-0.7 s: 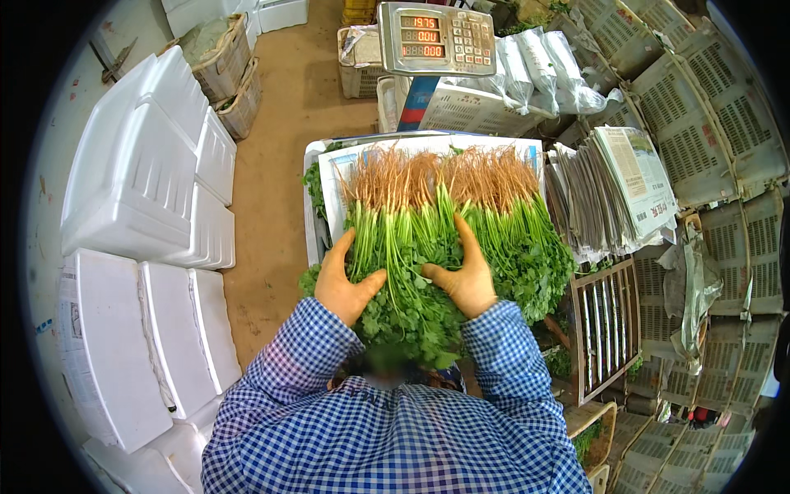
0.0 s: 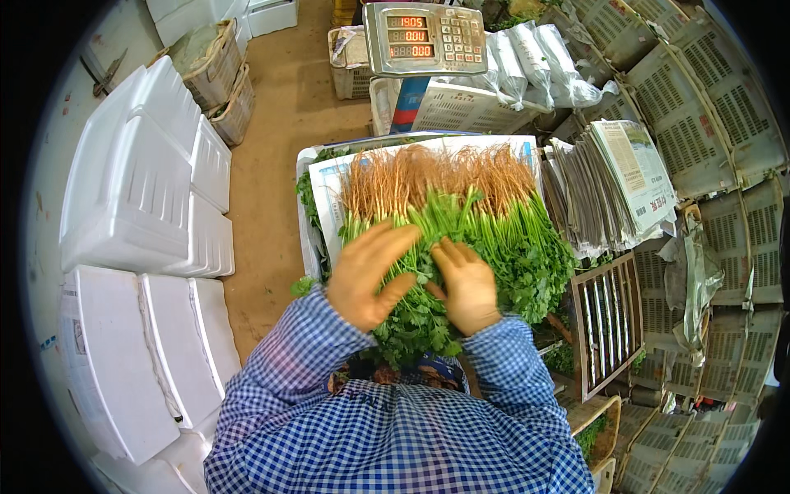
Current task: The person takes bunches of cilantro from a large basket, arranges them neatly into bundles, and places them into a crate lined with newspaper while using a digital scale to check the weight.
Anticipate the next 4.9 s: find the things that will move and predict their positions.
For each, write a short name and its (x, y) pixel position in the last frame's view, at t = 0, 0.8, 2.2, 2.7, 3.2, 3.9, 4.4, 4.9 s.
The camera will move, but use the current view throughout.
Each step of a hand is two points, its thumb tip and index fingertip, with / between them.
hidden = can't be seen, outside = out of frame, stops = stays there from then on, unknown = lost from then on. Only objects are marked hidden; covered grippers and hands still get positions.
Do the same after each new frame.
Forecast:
bunch of cilantro with roots: (417, 253) (440, 249) stops
small leafy cilantro sprig: hidden hidden hidden hidden (486, 230) (503, 244) (547, 354) (588, 332)
left hand: (418, 279)/(413, 227) (448, 271)/(456, 239) unknown
right hand: (436, 277)/(446, 240) (449, 200)/(469, 179) (476, 201)/(475, 199) (467, 201)/(468, 197) (497, 211)/(494, 209) (491, 237)/(499, 214) (578, 323)/(577, 286) (613, 308)/(626, 302)

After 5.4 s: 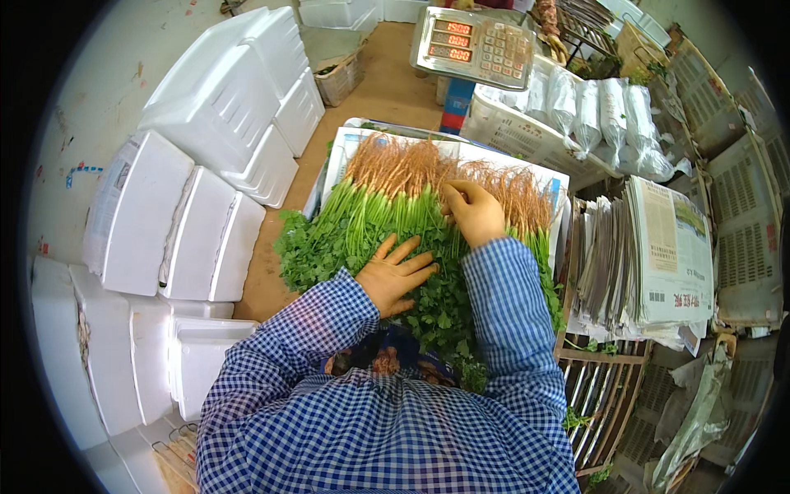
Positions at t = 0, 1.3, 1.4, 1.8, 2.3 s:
left hand: (408, 303)/(432, 264) (408, 219)/(418, 216) (410, 218)/(419, 210) (398, 308)/(426, 269) (397, 300)/(419, 275)
right hand: (445, 192)/(445, 191) (527, 392)/(530, 390) (511, 376)/(517, 359) (442, 316)/(432, 293) (439, 311)/(436, 279)

